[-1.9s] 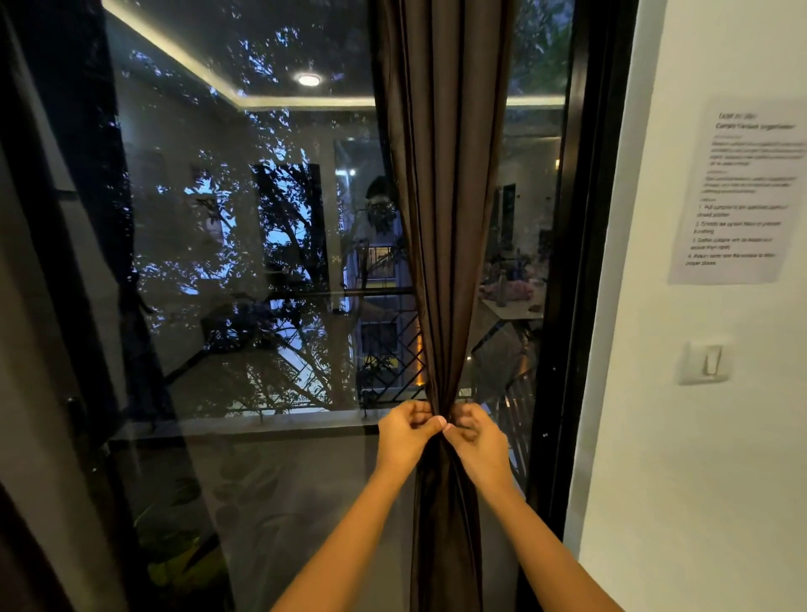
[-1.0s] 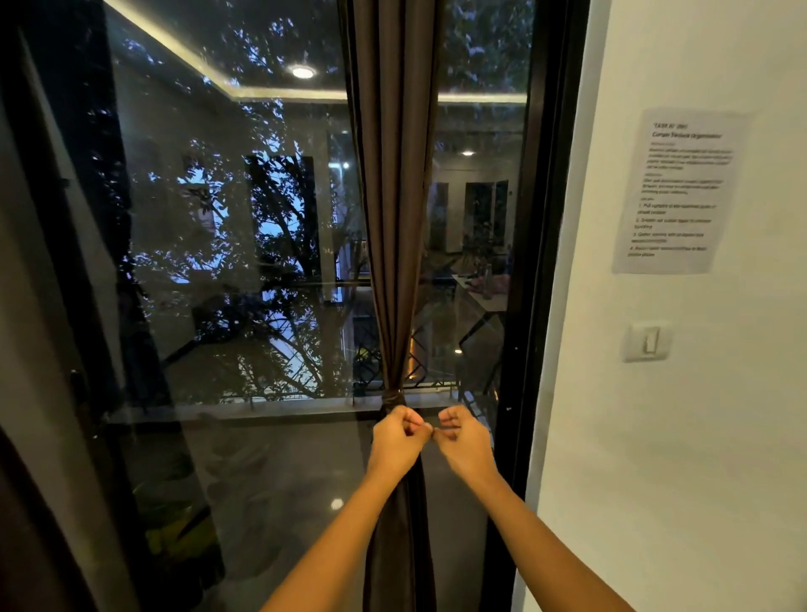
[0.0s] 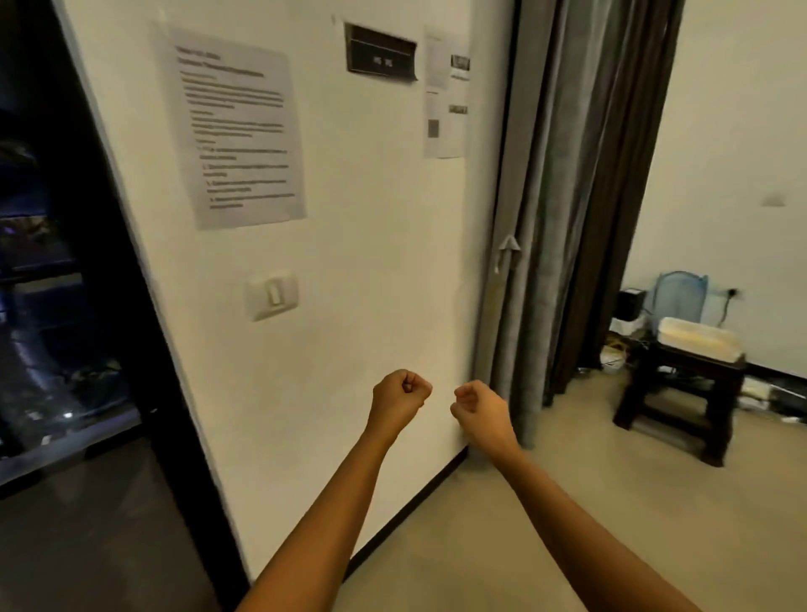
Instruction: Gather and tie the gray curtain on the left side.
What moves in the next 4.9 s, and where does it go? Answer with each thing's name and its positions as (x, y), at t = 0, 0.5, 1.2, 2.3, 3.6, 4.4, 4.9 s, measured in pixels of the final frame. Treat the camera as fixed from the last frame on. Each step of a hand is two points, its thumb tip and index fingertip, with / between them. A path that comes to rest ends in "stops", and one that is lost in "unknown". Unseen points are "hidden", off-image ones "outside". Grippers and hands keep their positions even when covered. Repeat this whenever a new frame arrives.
gray textured curtain: (540, 215) (540, 215) (540, 215) (550, 144) (546, 102) (523, 86) (540, 92)
left hand: (427, 388)/(424, 390) (538, 321)/(534, 325) (569, 250)/(566, 251) (555, 101)/(554, 98) (560, 82)/(557, 59) (544, 66)/(533, 71) (563, 70)/(555, 77)
right hand: (457, 405)/(457, 394) (558, 337)/(560, 331) (582, 251)/(583, 247) (571, 95)/(586, 83) (578, 66)/(591, 60) (571, 23)/(572, 24) (585, 45)/(588, 45)

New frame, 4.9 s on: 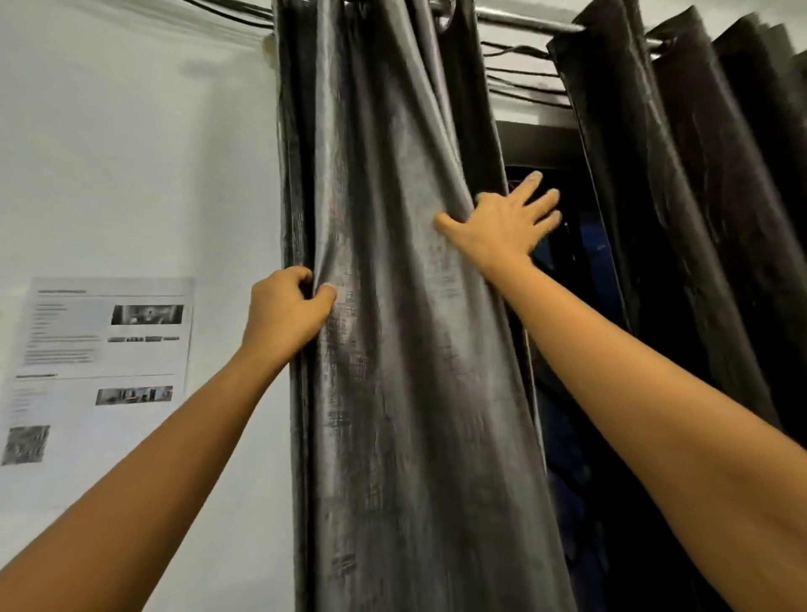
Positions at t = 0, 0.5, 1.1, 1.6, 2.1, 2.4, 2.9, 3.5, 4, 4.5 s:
gray textured curtain: (410, 328) (359, 332) (213, 325) (309, 359) (316, 419) (335, 458) (340, 533) (322, 562) (312, 586) outside
left hand: (331, 278)/(316, 296) (337, 289)/(294, 263) (178, 278)/(179, 270) (290, 362)/(276, 358) (234, 457)/(242, 464) (285, 535)/(282, 508) outside/(318, 596) outside outside outside
right hand: (439, 216)/(480, 216) (391, 241)/(392, 251) (203, 202)/(205, 207) (313, 354)/(325, 342) (379, 477)/(387, 406) (372, 562)/(373, 494) outside outside outside outside

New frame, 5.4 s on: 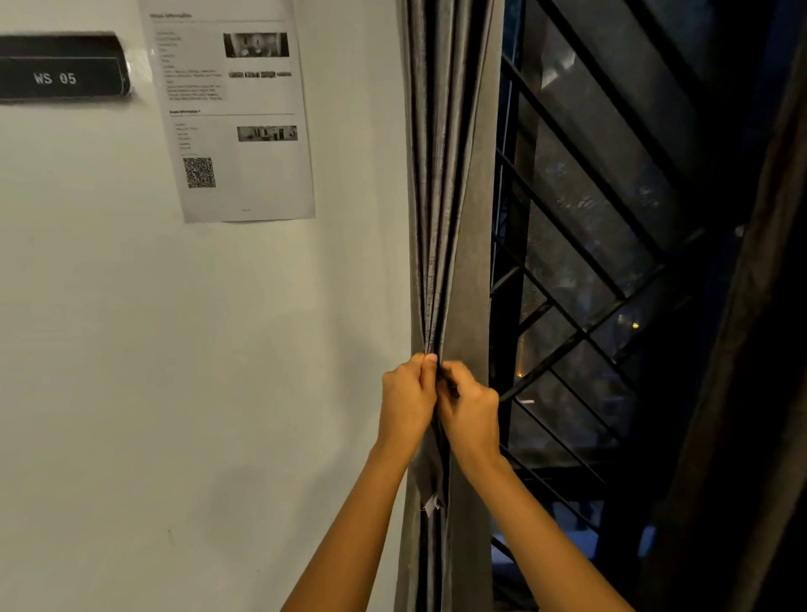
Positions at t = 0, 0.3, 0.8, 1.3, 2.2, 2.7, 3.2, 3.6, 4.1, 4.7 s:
gray textured curtain: (434, 297) (434, 299) (439, 315) (440, 313) (437, 306) (435, 312) (440, 317) (446, 318) (440, 316) (443, 303)
gray fabric tieback: (427, 467) (427, 467) (427, 467) (427, 467) (427, 467) (427, 467) (422, 416) (423, 410) (433, 416) (452, 416)
left hand: (428, 353)/(435, 374) (425, 351)/(446, 368) (418, 365)/(437, 370) (427, 374)/(424, 358) (425, 369)/(431, 357) (423, 369)/(419, 362) (418, 435)/(418, 408) (408, 410)/(398, 416) (409, 378)/(412, 379) (437, 384)/(452, 378)
right hand: (438, 378)/(434, 362) (429, 390)/(423, 359) (432, 390)/(432, 378) (438, 382)/(443, 371) (429, 378)/(431, 365) (428, 377)/(436, 376) (441, 372)/(450, 376) stops

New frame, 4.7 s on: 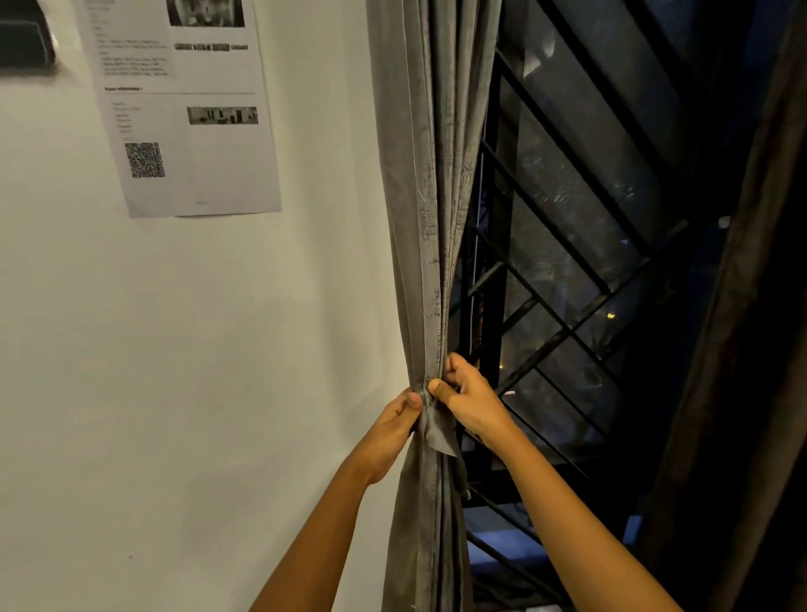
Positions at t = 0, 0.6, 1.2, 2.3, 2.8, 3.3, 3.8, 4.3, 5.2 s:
gray textured curtain: (425, 303) (421, 312) (422, 315) (423, 322) (418, 323) (416, 324) (407, 322) (412, 323) (422, 325)
gray fabric tieback: (436, 427) (441, 424) (446, 460) (441, 458) (425, 460) (419, 453) (410, 453) (409, 449) (427, 437)
left hand: (420, 392)/(436, 383) (423, 387)/(435, 384) (423, 390)/(436, 383) (436, 449)/(446, 444) (413, 463)/(424, 456) (418, 440)/(427, 453) (410, 449)/(426, 465) (414, 446)/(428, 460) (426, 423)/(419, 411)
right hand: (427, 383)/(435, 378) (456, 420)/(457, 414) (423, 439)/(441, 450) (420, 449)/(448, 463) (436, 468)/(438, 465) (417, 456)/(431, 504) (428, 420)/(404, 442) (417, 416)/(405, 434) (432, 398)/(395, 419)

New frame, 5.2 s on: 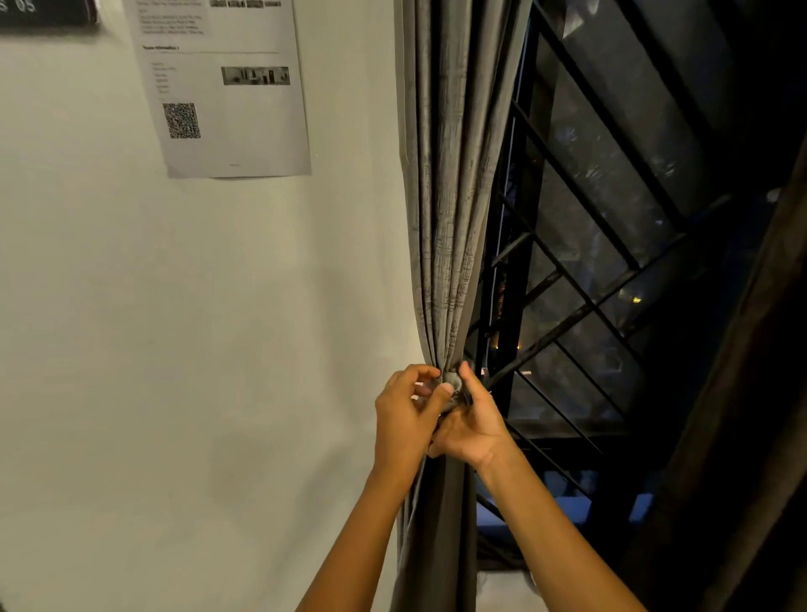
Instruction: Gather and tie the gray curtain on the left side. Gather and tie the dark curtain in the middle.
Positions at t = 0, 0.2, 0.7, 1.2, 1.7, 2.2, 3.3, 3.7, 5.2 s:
gray fabric tieback: (450, 385) (457, 391) (444, 395) (444, 398) (452, 399) (449, 404) (456, 411) (452, 411) (437, 370)
left hand: (446, 383)/(439, 372) (449, 391)/(450, 371) (438, 367)/(434, 362) (444, 371)/(439, 359) (454, 366)/(440, 376) (440, 368)/(438, 371) (449, 388)/(453, 379) (448, 383)/(440, 352) (519, 373)/(503, 361)
right hand: (452, 361)/(416, 380) (456, 359)/(428, 381) (435, 407)/(428, 401) (436, 418)/(434, 411) (440, 420)/(441, 415) (441, 433)/(453, 430) (447, 431)/(447, 422) (435, 434)/(438, 427) (530, 402)/(537, 398)

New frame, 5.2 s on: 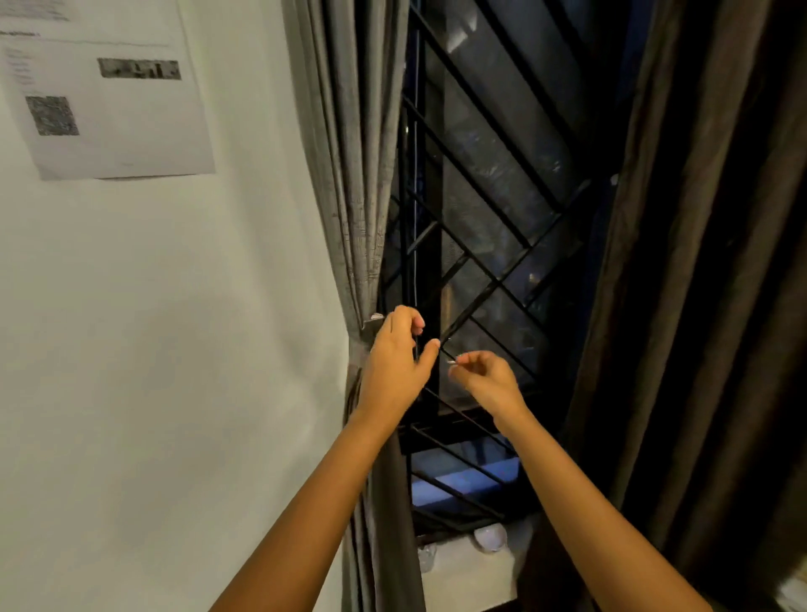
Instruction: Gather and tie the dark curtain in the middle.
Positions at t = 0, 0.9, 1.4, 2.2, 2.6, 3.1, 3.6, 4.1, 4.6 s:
dark brown satin curtain: (675, 303) (675, 303) outside (751, 71) outside (742, 35) (714, 49) (725, 147) (666, 201)
left hand: (436, 340)/(421, 331) (749, 174)/(734, 158) (700, 80)/(758, 8) (660, 16)/(636, 62) (761, 5)/(686, 10) outside outside (687, 133)/(656, 131) (620, 212)/(605, 211)
right hand: (450, 367)/(456, 363) (792, 182)/outside outside outside outside outside outside (681, 169)/(681, 161) (670, 246)/(668, 222)

